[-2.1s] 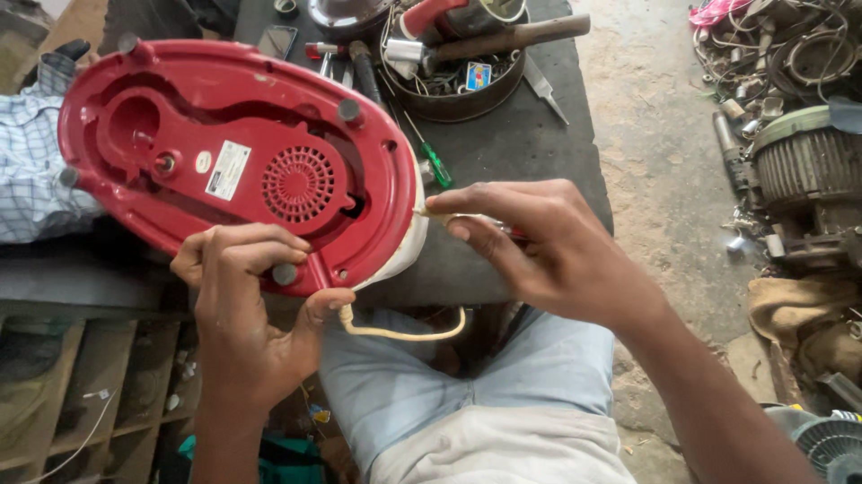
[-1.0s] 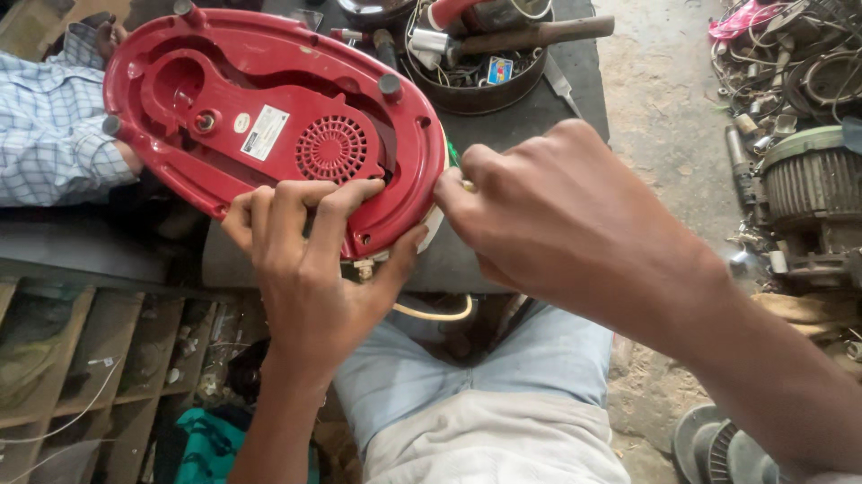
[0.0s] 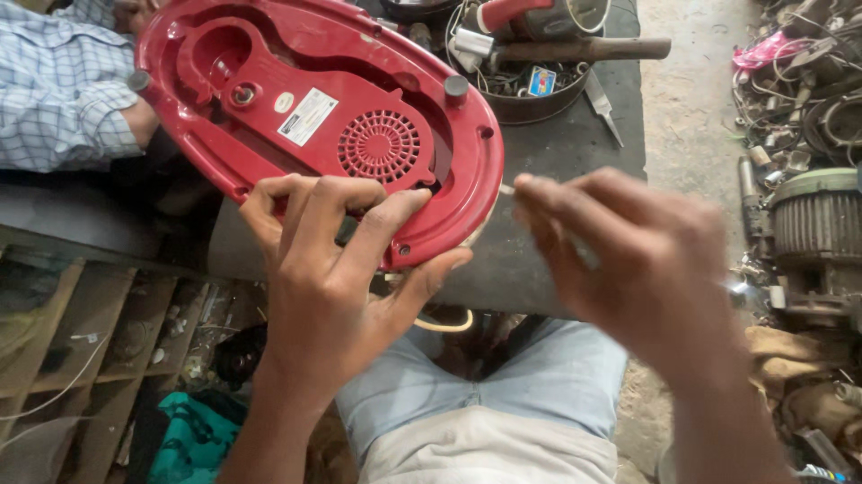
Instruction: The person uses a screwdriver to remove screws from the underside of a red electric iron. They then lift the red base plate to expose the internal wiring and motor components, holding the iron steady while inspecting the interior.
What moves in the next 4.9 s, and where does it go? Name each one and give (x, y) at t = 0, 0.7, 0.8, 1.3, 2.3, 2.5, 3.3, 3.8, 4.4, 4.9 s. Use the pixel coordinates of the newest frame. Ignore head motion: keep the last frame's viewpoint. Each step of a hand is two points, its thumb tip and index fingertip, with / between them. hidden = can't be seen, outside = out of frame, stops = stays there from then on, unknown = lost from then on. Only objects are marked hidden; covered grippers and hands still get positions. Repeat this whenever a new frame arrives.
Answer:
red oval base plate: (321, 124) (338, 146) (355, 143) (364, 139) (368, 149) (368, 158) (340, 189) (348, 211) (390, 203) (371, 195)
yellow and red tester screwdriver: (528, 199) (585, 164) (569, 167) (622, 133) (657, 165) (631, 212) (601, 262) (598, 306) (611, 282) (645, 226)
left hand: (462, 261)/(413, 199) (478, 260)/(438, 211) (492, 260)/(459, 217) (398, 228)/(347, 189) (222, 56)/(186, 48) (217, 74)/(179, 56) (177, 83)/(131, 75) (219, 48)/(156, 35) (298, 18)/(211, 61) (275, 9)/(224, 27)
right hand: (522, 207)/(510, 190) (551, 167)/(556, 179) (518, 181)/(553, 187) (522, 171)/(576, 165) (562, 192)/(611, 189) (530, 260)/(579, 208) (487, 345)/(557, 252) (484, 362)/(563, 293) (510, 333)/(585, 257) (589, 273)/(612, 220)

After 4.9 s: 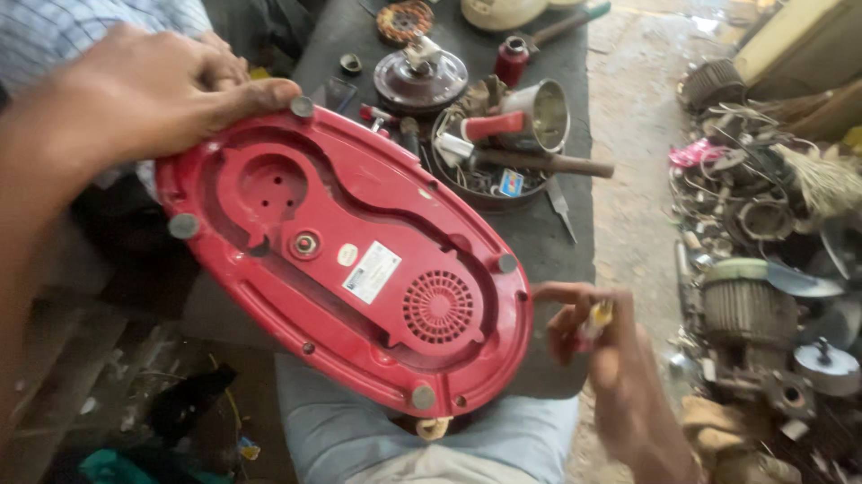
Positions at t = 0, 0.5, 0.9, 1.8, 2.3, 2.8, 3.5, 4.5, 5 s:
red oval base plate: (350, 262) (330, 264) (317, 274) (325, 266) (325, 267) (327, 262) (340, 262) (376, 217) (463, 175)
yellow and red tester screwdriver: (597, 320) (585, 321) (576, 305) (539, 296) (533, 276) (638, 231) (505, 248) (551, 174) (583, 182)
left hand: (282, 98)/(229, 100) (256, 110)/(201, 118) (239, 120)/(184, 139) (242, 117)/(193, 132) (243, 115)/(194, 138) (243, 116)/(192, 140) (262, 97)/(228, 103) (267, 38)/(257, 69) (192, 41)/(215, 55)
right hand: (548, 360)/(569, 309) (573, 333)/(596, 301) (564, 326)/(620, 265) (533, 317)/(535, 267) (546, 285)/(557, 242) (583, 247)/(605, 202) (450, 273)/(484, 225) (496, 200)/(527, 178) (556, 192)/(550, 202)

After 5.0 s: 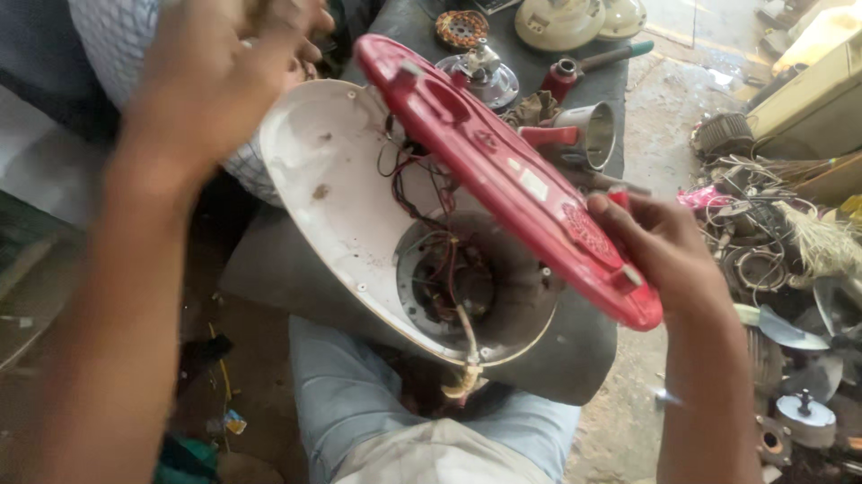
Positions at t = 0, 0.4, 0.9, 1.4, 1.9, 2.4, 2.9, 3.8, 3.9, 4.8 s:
red oval base plate: (505, 177) (527, 175) (566, 163) (565, 147) (560, 162) (554, 165) (530, 154) (506, 139) (502, 136) (493, 133)
yellow and red tester screwdriver: (620, 199) (627, 193) (649, 190) (654, 179) (655, 186) (641, 186) (637, 161) (521, 217) (521, 213) (519, 197)
left hand: (307, 9)/(313, 26) (450, 203)/(432, 182) (485, 188)/(458, 162) (476, 175)/(461, 159) (466, 209)/(467, 175) (455, 200)/(465, 174) (440, 138)/(453, 90) (435, 139)/(484, 103) (436, 136)/(476, 106) (432, 129)/(469, 99)
right hand: (595, 204)/(583, 215) (614, 199)/(599, 211) (640, 189)/(623, 203) (639, 180)/(625, 204) (640, 186)/(625, 199) (624, 187)/(613, 204) (633, 172)/(633, 179) (510, 231)/(526, 194) (506, 215)/(521, 178) (513, 207)/(554, 187)

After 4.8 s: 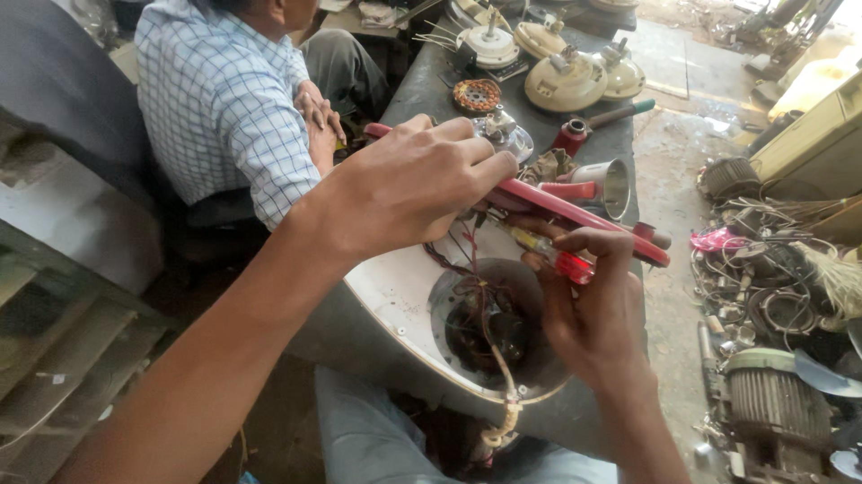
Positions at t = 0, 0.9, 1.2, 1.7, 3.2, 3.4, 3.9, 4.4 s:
yellow and red tester screwdriver: (545, 250) (548, 255) (537, 244) (531, 244) (531, 263) (532, 260) (512, 250) (511, 258)
left hand: (461, 190)/(495, 163) (446, 182)/(486, 151) (455, 181)/(490, 153) (455, 183)/(490, 155) (439, 187)/(469, 162) (432, 185)/(463, 162) (417, 181)/(458, 153) (416, 183)/(455, 151)
right hand: (539, 260)/(579, 241) (526, 245)/(533, 218) (514, 238)/(524, 217) (510, 246)/(515, 226) (512, 245)/(508, 220) (506, 240)/(506, 218) (499, 255)/(498, 233) (479, 253)/(486, 234)

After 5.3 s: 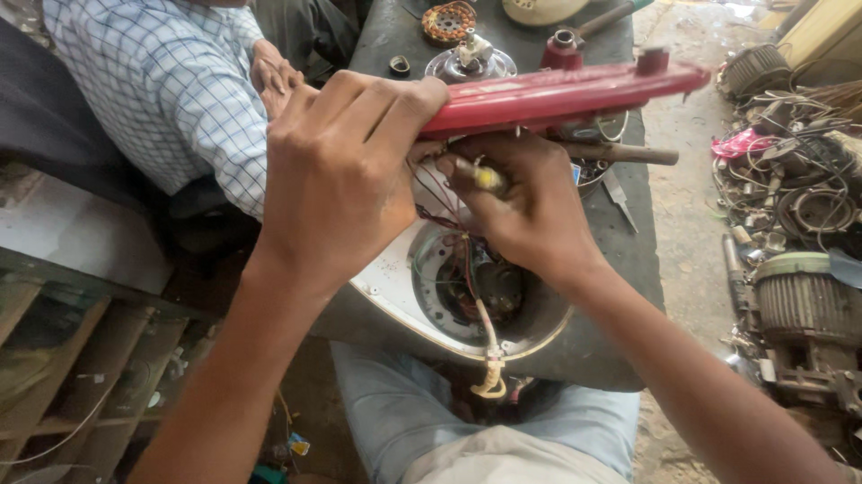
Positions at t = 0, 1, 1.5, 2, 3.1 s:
yellow and red tester screwdriver: (488, 177) (461, 205) (460, 203) (450, 193) (447, 198)
left hand: (402, 138)/(431, 90) (416, 154)/(434, 103) (425, 147)/(439, 96) (410, 158)/(429, 94) (408, 160)/(427, 91)
right hand: (454, 178)/(448, 154) (460, 204)/(452, 155) (461, 203)/(451, 155) (447, 187)/(447, 152) (455, 197)/(446, 152)

